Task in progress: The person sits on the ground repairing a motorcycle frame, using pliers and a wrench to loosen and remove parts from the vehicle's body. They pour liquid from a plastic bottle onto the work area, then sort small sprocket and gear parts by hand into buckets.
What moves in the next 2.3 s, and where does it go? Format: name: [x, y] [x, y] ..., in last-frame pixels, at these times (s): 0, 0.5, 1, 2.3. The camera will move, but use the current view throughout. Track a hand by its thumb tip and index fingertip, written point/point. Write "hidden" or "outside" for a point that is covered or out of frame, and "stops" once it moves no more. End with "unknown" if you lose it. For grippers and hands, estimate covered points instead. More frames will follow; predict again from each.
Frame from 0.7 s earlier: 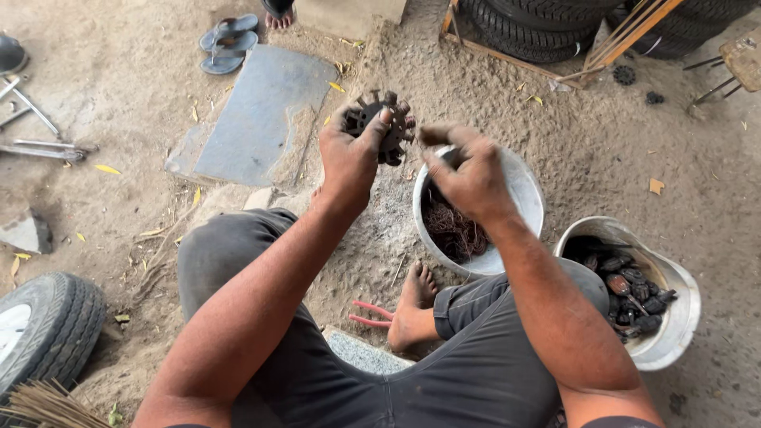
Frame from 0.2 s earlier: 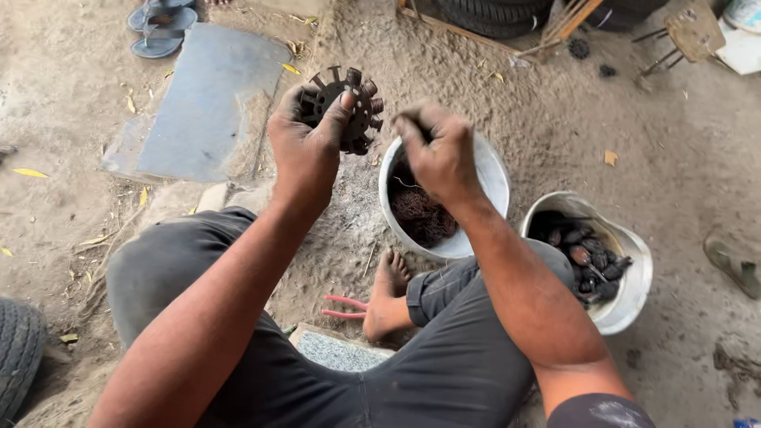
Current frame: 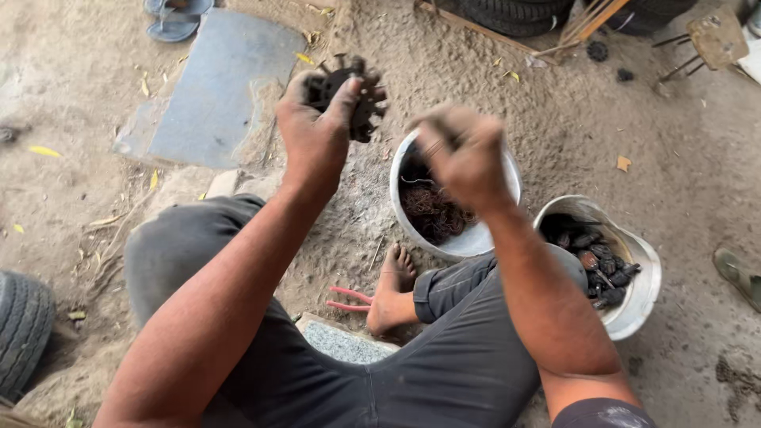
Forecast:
black toothed stator with copper windings: [347, 96] [358, 104] [362, 109] [352, 99]
left hand: [354, 81]/[350, 83] [365, 89]/[362, 86] [369, 93]/[367, 90] [356, 83]/[354, 80]
right hand: [422, 127]/[416, 126] [412, 131]/[406, 122] [439, 122]/[432, 126] [399, 140]/[396, 129]

